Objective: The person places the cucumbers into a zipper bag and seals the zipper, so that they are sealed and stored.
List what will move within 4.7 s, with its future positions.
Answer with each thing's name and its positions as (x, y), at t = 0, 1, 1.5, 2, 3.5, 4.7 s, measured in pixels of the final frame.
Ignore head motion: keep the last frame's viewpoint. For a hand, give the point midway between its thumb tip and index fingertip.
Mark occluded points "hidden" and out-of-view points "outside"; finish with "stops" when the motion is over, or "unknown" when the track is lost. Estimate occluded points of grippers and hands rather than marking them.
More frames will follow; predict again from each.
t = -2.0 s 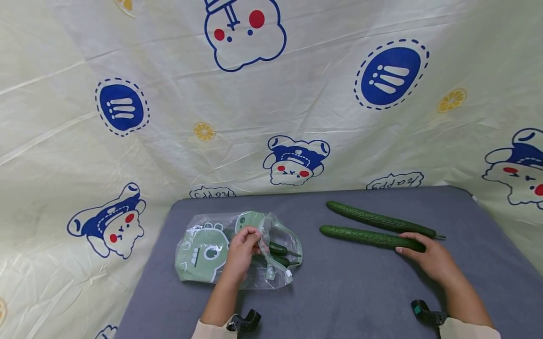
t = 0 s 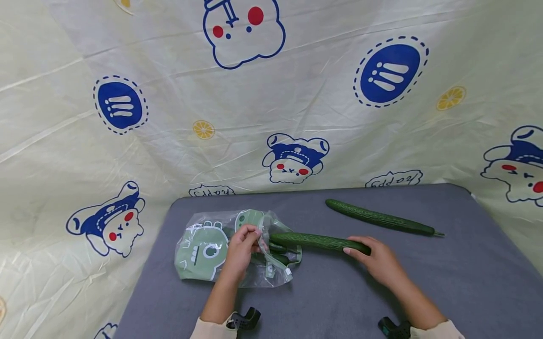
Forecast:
long green cucumber: (320, 241) (284, 234) (284, 234) (280, 233) (269, 230) (249, 225)
right hand: (353, 241) (324, 236) (327, 239) (319, 238) (305, 233) (292, 230)

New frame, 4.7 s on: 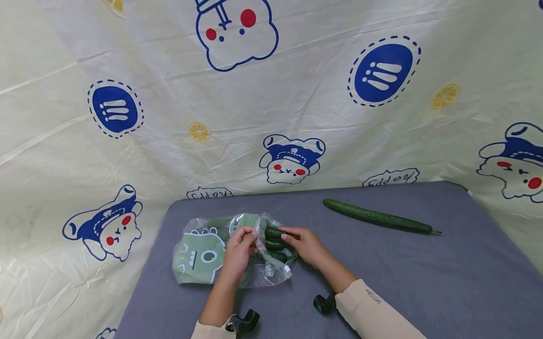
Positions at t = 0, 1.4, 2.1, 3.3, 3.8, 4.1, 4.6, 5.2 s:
long green cucumber: (378, 218) (378, 218) (378, 218) (378, 218) (371, 214) (370, 212) (370, 212) (365, 216)
right hand: (290, 231) (306, 232) (340, 215) (393, 204) (394, 213) (396, 213) (395, 213) (390, 219)

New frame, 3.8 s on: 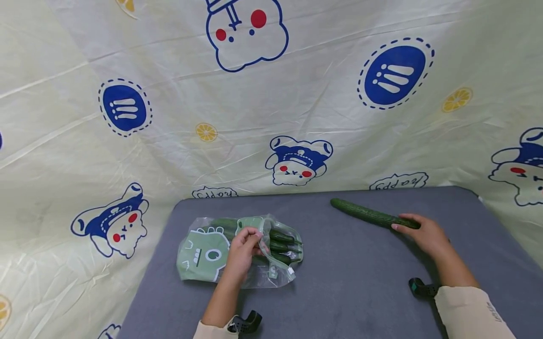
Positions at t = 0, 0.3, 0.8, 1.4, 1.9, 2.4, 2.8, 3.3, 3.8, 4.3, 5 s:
long green cucumber: (378, 218) (377, 216) (377, 216) (372, 220) (359, 229) (340, 241) (325, 249) (308, 252) (283, 253) (271, 254) (285, 254)
right hand: (402, 217) (403, 218) (403, 218) (398, 224) (385, 230) (370, 240) (359, 245) (342, 249) (317, 250) (304, 253) (320, 255)

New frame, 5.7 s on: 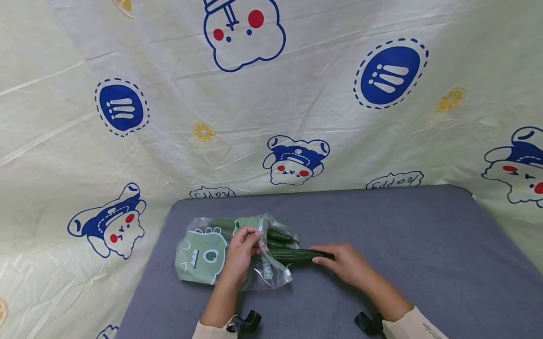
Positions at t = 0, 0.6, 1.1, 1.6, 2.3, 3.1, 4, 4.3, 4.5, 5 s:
clear zipper bag with green print: (229, 251) (230, 251) (230, 253) (230, 253) (231, 253) (231, 249) (253, 243) (275, 234) (285, 228) (301, 208)
long green cucumber: (285, 254) (261, 252) (254, 254) (252, 255) (247, 256) hidden hidden hidden hidden hidden
left hand: (271, 233) (272, 233) (273, 234) (273, 234) (277, 234) (276, 224) (271, 197) (273, 182) (279, 176) (282, 153)
right hand: (320, 252) (293, 251) (293, 257) (297, 259) (290, 264) (314, 246) (313, 225) (317, 212) (320, 206) (357, 175)

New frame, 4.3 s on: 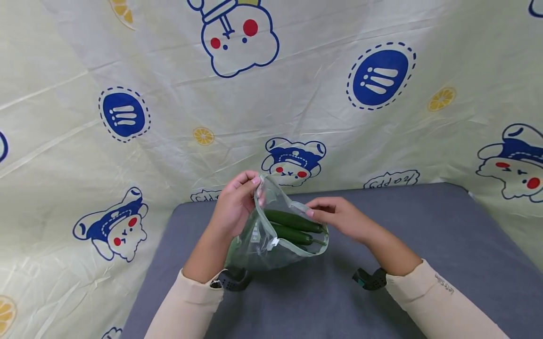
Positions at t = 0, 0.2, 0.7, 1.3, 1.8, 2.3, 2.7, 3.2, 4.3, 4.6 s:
clear zipper bag with green print: (273, 233) (282, 226) (296, 206) (306, 215) (304, 218) (301, 213) (307, 203) (314, 201) (321, 204) (319, 204)
left hand: (269, 182) (274, 176) (277, 154) (289, 176) (288, 200) (261, 197) (266, 178) (287, 165) stops
right hand: (314, 211) (316, 204) (348, 173) (354, 154) (347, 145) (355, 146) (361, 147) (324, 156) (297, 163) (299, 163)

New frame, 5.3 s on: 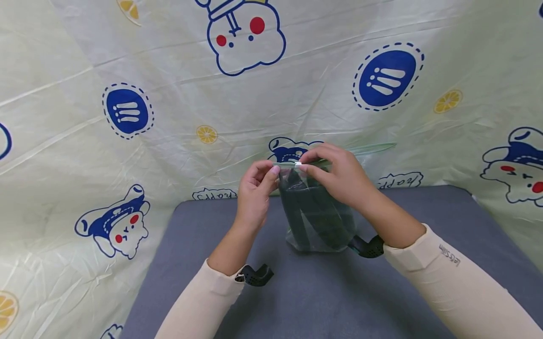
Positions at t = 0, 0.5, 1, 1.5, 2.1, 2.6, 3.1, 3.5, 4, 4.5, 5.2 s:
left hand: (287, 167) (286, 167) (288, 166) (285, 166) (283, 166) (279, 168) (276, 169) (276, 170) (273, 173) (266, 170) (262, 162)
right hand: (309, 166) (314, 167) (314, 166) (320, 166) (326, 165) (335, 165) (345, 164) (352, 163) (364, 161) (380, 158) (389, 149)

